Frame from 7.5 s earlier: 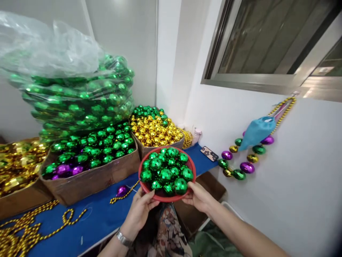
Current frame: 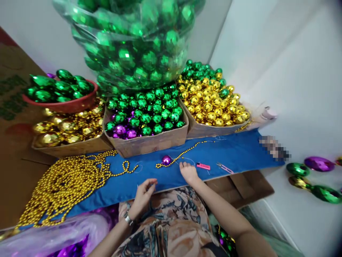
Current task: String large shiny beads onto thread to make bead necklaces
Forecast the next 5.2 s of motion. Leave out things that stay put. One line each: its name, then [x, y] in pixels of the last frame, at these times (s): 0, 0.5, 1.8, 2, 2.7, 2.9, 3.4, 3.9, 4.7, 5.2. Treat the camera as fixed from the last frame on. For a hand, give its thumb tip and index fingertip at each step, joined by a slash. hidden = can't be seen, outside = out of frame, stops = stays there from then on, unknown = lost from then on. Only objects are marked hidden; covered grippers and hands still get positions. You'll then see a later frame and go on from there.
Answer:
purple faceted bead: [166, 160] [166, 160] [175, 132] [167, 147] [152, 164] [154, 165] stops
long needle with white thread: [182, 160] [179, 156] [288, 143] outside [313, 127] [308, 126] [174, 151] [168, 143] [163, 143] [171, 150]
left hand: [156, 184]/[157, 180] [163, 169]/[164, 163] [181, 140]/[176, 126] [172, 152]/[170, 141] [152, 168]/[155, 158] [151, 158]/[154, 150] [180, 154]/[179, 149] [170, 141]/[168, 139] [165, 137]/[163, 135] [166, 141]/[166, 138]

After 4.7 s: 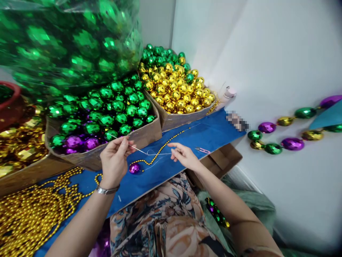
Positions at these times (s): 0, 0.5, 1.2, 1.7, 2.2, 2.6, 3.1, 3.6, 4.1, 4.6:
long needle with white thread: [131, 146] [140, 152] [145, 155] [135, 160] [140, 162] [143, 167] [143, 165] [132, 174] [131, 177] [137, 175]
green faceted bead: hidden hidden hidden [100, 151] [110, 157] [115, 165] [138, 167] [127, 176] [127, 177] [133, 176]
tiny gold spacer bead: hidden hidden hidden hidden hidden hidden hidden hidden [97, 178] [108, 175]
left hand: [128, 140]/[128, 138] [131, 144]/[132, 141] [114, 136]/[110, 129] [95, 148]/[105, 141] [111, 158]/[111, 145] [125, 167]/[121, 153] [81, 176]/[83, 174] [83, 173]/[86, 171] [99, 178]/[103, 172] [112, 177]/[112, 171]
right hand: [171, 151]/[167, 146] [172, 151]/[167, 143] [151, 160]/[147, 161] [152, 166]/[147, 167] [151, 166]/[146, 167] [150, 168]/[144, 170] [153, 170]/[149, 173] [143, 177]/[140, 180] [144, 178]/[142, 181] [150, 176]/[147, 178]

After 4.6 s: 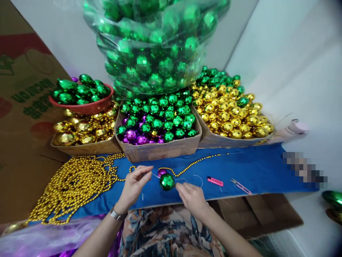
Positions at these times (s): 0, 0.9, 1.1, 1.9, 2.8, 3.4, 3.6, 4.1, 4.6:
long needle with white thread: [167, 182] [175, 168] [177, 162] outside outside [222, 157] [218, 160] [219, 160] [203, 178]
green faceted bead: [167, 181] [181, 181] [181, 181] hidden [160, 168] [158, 173] stops
tiny gold spacer bead: [152, 172] hidden hidden hidden hidden [163, 179] stops
left hand: [152, 175]/[153, 169] [168, 154]/[172, 154] [158, 139]/[162, 138] [181, 175]/[183, 172] [161, 179]/[167, 175] [218, 132]/[217, 129] [230, 130]/[221, 126] unknown
right hand: [180, 189]/[176, 189] [181, 176]/[174, 172] [184, 172]/[178, 168] [292, 151]/[274, 148] outside [232, 172]/[219, 170] [228, 177]/[216, 174] [228, 184]/[220, 177] [214, 199]/[207, 193]

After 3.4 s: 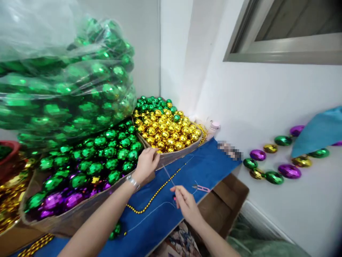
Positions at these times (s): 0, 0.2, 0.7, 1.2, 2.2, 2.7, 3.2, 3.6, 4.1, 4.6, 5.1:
long needle with white thread: [169, 176] [166, 182] [164, 183] [156, 210] [130, 247] [131, 246] [131, 242] [133, 234] [120, 244] [120, 244] [126, 243]
gold faceted bead: hidden hidden hidden hidden [123, 241] [128, 241] [143, 229] [147, 223] [137, 235] [133, 236] [135, 238]
tiny gold spacer bead: hidden hidden hidden hidden hidden hidden hidden hidden hidden [85, 250] [95, 247]
left hand: [159, 154]/[159, 152] [171, 147]/[164, 145] unknown
right hand: [178, 189]/[171, 190] [177, 196]/[170, 197] [178, 203]/[171, 199] [171, 229]/[165, 224] [143, 246]/[137, 250] [142, 245]/[136, 250] [142, 242]/[137, 247] [143, 238]/[139, 241] [134, 243]/[130, 251] [135, 244]/[130, 248] [140, 243]/[136, 242]

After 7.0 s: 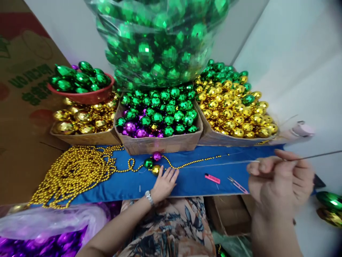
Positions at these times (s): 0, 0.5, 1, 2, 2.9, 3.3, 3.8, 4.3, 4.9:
long needle with white thread: [313, 156] [229, 174] [193, 181] [140, 195] [153, 180] [154, 179] [157, 181] [159, 183] [160, 185]
large purple faceted bead: hidden hidden hidden hidden [130, 182] [129, 183] [136, 185] [146, 178] [146, 179]
left hand: [174, 183]/[178, 172] [154, 180]/[158, 178] [78, 210]/[75, 218] unknown

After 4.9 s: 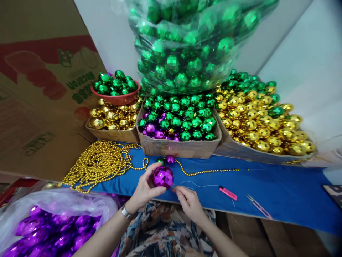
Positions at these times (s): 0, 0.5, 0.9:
long needle with white thread: [174, 187] [182, 188] [186, 188]
large purple faceted bead: [163, 178] [171, 181] [177, 179]
left hand: [166, 190]/[162, 165] [165, 192]/[165, 168] [142, 144]/[142, 146]
right hand: [178, 191]/[172, 193] [178, 188]/[176, 195] [182, 187]/[181, 196]

